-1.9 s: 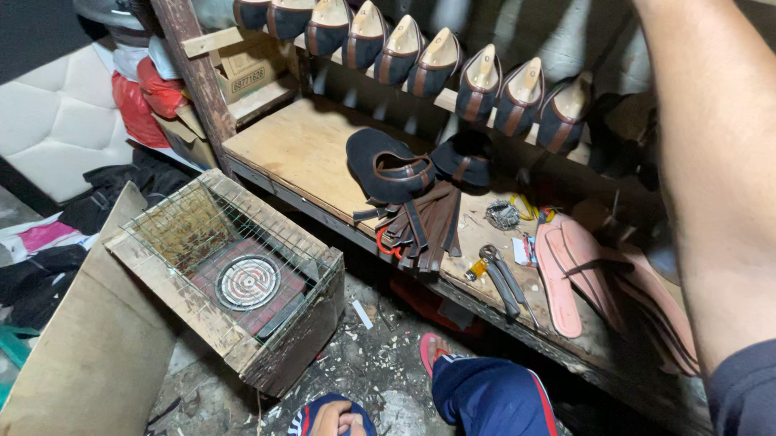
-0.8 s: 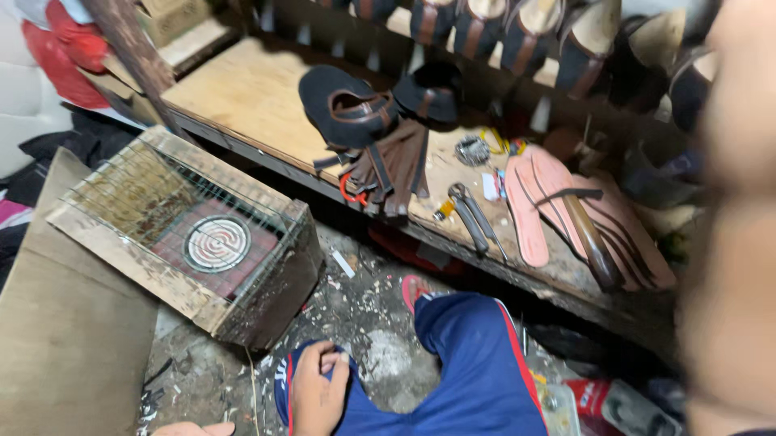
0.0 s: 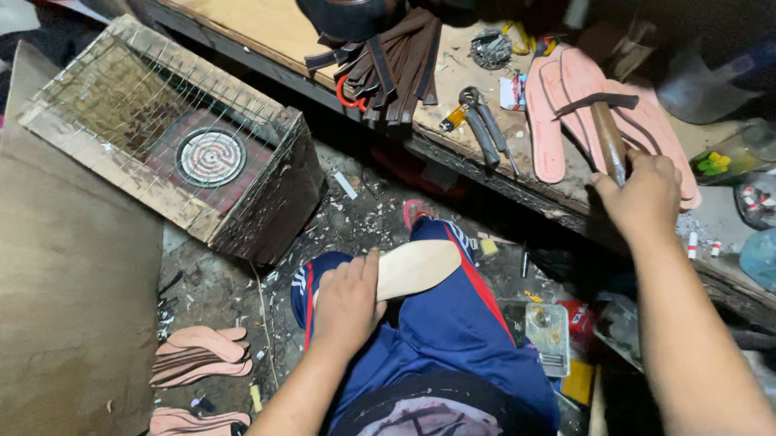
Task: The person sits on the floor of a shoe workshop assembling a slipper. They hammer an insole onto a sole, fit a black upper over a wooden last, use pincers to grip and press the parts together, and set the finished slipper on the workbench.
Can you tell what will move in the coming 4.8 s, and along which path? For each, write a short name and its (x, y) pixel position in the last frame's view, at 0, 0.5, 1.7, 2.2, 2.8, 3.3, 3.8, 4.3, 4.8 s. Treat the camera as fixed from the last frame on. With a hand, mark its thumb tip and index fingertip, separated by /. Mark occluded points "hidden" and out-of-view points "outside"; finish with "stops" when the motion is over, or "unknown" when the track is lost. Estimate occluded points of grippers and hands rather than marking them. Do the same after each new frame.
wooden shoe last: (394, 271) (394, 274) (387, 273) (381, 291) (379, 283) (374, 286) (379, 284) (359, 282) (359, 284)
pink insole: (597, 109) (597, 109) (511, 244) (441, 298) (393, 273) (386, 275) (382, 278) (361, 290) (361, 291)
wooden-handled hammer: (609, 136) (575, 126) (532, 148) stops
left hand: (381, 306)/(372, 249) (381, 306)/(372, 250) (353, 312)/(338, 270) (355, 326)/(338, 288) (349, 313)/(333, 269) (344, 316)/(330, 268) (327, 298)/(327, 278) (303, 324)/(306, 299) (305, 327)/(304, 302)
right hand: (593, 177)/(626, 150) (571, 164)/(596, 145) (570, 225)/(570, 210) (415, 305)/(424, 244) (370, 303)/(347, 265) (359, 308)/(332, 272) (378, 299)/(365, 252) (431, 277)/(429, 259) (430, 279)/(426, 262)

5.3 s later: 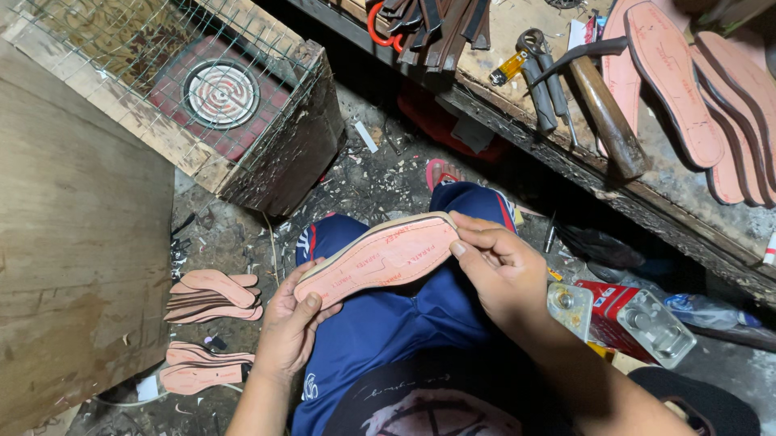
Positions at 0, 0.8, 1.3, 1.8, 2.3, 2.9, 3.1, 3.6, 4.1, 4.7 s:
wooden shoe last: (378, 249) (378, 251) (410, 260) (404, 258) (408, 257) (412, 259) (412, 260) (418, 260) (412, 256) (406, 257)
pink insole: (378, 258) (379, 258) (410, 240) (412, 244) (414, 248) (417, 249) (417, 249) (418, 246) (415, 242) (413, 242)
left hand: (316, 291)/(317, 262) (317, 290)/(318, 262) (352, 249)/(350, 235) (366, 280)/(355, 232) (369, 284)/(358, 237) stops
right hand: (460, 250)/(457, 231) (465, 248)/(462, 234) (483, 238)/(488, 204) (397, 273)/(384, 229) (397, 276)/(385, 233) (397, 276)/(385, 231) (400, 279)/(391, 212) outside outside (378, 228)/(370, 222)

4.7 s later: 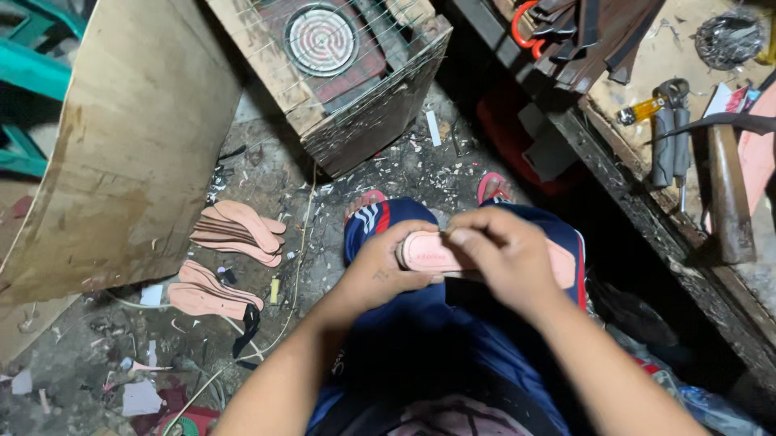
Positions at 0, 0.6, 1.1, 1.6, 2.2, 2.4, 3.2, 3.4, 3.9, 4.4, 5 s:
wooden shoe last: (475, 269) (476, 271) (478, 270) (480, 270) (482, 269) (475, 276) (475, 272) (478, 273) (476, 268) (470, 268) (531, 303)
pink insole: (487, 257) (482, 264) (483, 263) (484, 264) (486, 262) (480, 257) (481, 254) (481, 257) (479, 256) (474, 251) (543, 227)
wooden-handled hammer: (729, 184) (729, 184) (729, 184) (729, 184) (729, 184) (729, 184) (566, 245) (464, 292) (476, 303) (548, 360) (570, 390)
small metal nail: (445, 233) (409, 258) hidden hidden hidden (403, 250) (404, 247) hidden hidden hidden hidden
left hand: (433, 281)/(436, 233) (431, 286)/(433, 238) (428, 286)/(434, 235) (423, 286)/(432, 238) (428, 284)/(434, 235) (426, 287)/(429, 237) (429, 283)/(431, 235) (425, 279)/(431, 234) (424, 279)/(429, 235) (423, 272)/(420, 233) (539, 322)/(557, 284)
right hand: (463, 233)/(457, 223) (415, 261)/(421, 255) (409, 274)/(410, 263) (407, 271)/(410, 258) (409, 273)/(414, 254) (532, 220)/(552, 190) (555, 282)/(569, 265) (472, 327)/(476, 287) (457, 326)/(458, 297) (554, 396)/(554, 399) (617, 350)/(630, 311)

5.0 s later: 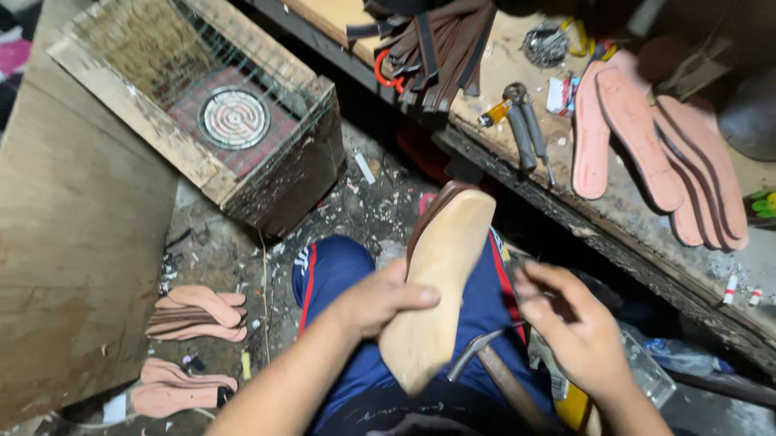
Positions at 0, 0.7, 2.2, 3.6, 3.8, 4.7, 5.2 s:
wooden shoe last: (436, 288) (431, 330) (415, 272) (415, 266) (414, 267) (414, 273) (414, 274)
pink insole: (427, 220) (418, 253) (414, 264) (416, 259) (416, 259) (415, 265) (415, 267)
small metal nail: hidden hidden hidden hidden hidden (515, 243) (472, 263)
left hand: (438, 301)/(460, 267) (387, 343)/(464, 320) (457, 297)/(464, 261) (461, 289)/(465, 258) (461, 288)/(465, 257) (457, 299)/(465, 261) (465, 290)/(464, 260)
right hand: (524, 309)/(527, 273) (477, 295)/(476, 231) (484, 292)/(484, 264) (559, 135)/(564, 127) (524, 123)/(535, 114) (495, 241)/(493, 236) (478, 268)/(482, 262)

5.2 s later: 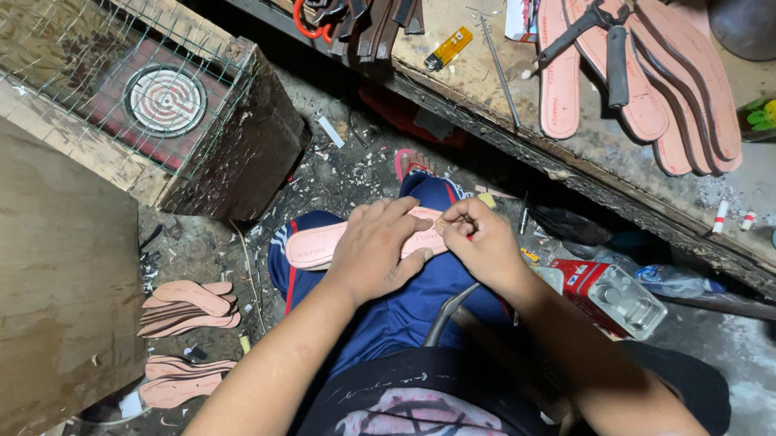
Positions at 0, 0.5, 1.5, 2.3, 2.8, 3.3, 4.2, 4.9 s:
wooden shoe last: (370, 248) (369, 251) (373, 252) (375, 252) (374, 251) (374, 250) (371, 237) (367, 277)
pink insole: (370, 240) (369, 242) (374, 241) (375, 242) (374, 242) (374, 240) (371, 216) (366, 193)
wooden-handled hammer: (478, 335) (478, 335) (498, 296) (500, 268) (500, 272) (503, 285) (484, 332) (484, 325)
left hand: (426, 257)/(423, 224) (425, 256)/(422, 227) (429, 237)/(424, 237) (433, 269)/(426, 234) (433, 269)/(418, 235) (434, 267)/(417, 228) (405, 247)/(400, 202) (381, 255)/(374, 224)
right hand: (444, 228)/(448, 220) (436, 234)/(438, 230) (501, 337)/(506, 302) (499, 304)/(502, 270) (495, 306)/(498, 268) (483, 304)/(489, 272) (504, 373)/(508, 368) (487, 347)/(520, 335)

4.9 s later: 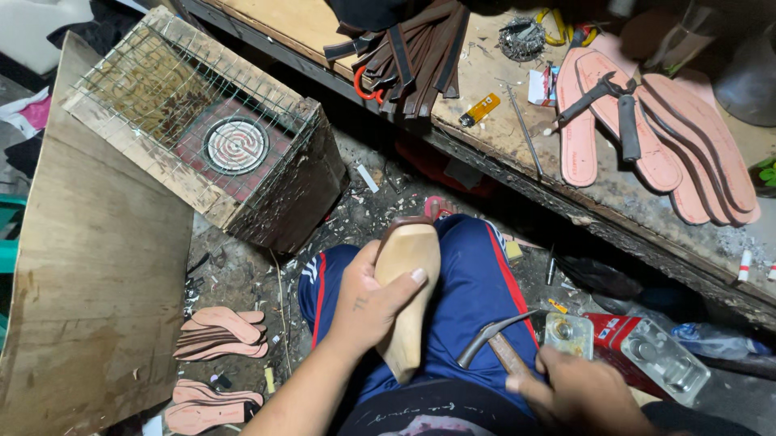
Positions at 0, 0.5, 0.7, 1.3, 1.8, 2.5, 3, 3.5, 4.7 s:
wooden shoe last: (405, 297) (376, 297) (377, 289) (400, 289) (407, 304) (420, 338) (433, 260) (396, 281) (397, 279)
pink insole: (409, 223) (375, 248) (391, 258) (404, 271) (434, 237) (430, 285) (437, 293) hidden hidden
wooden-handled hammer: (512, 361) (524, 320) (514, 313) (518, 303) (500, 364) (499, 376) (499, 376) (499, 376) hidden
left hand: (419, 276)/(413, 251) (404, 280)/(390, 248) (425, 283)/(403, 253) (463, 283)/(441, 259) (426, 276)/(437, 258) (412, 324)/(409, 303) (348, 276)/(365, 255) (336, 291)/(333, 269) (325, 283)/(326, 264)
right hand: (515, 384)/(548, 376) (503, 349)/(508, 323) (505, 336)/(513, 308) (510, 319)/(523, 301) (509, 388)/(504, 369) (470, 297)/(472, 275) (509, 244)/(495, 247) (462, 271)/(470, 272) outside

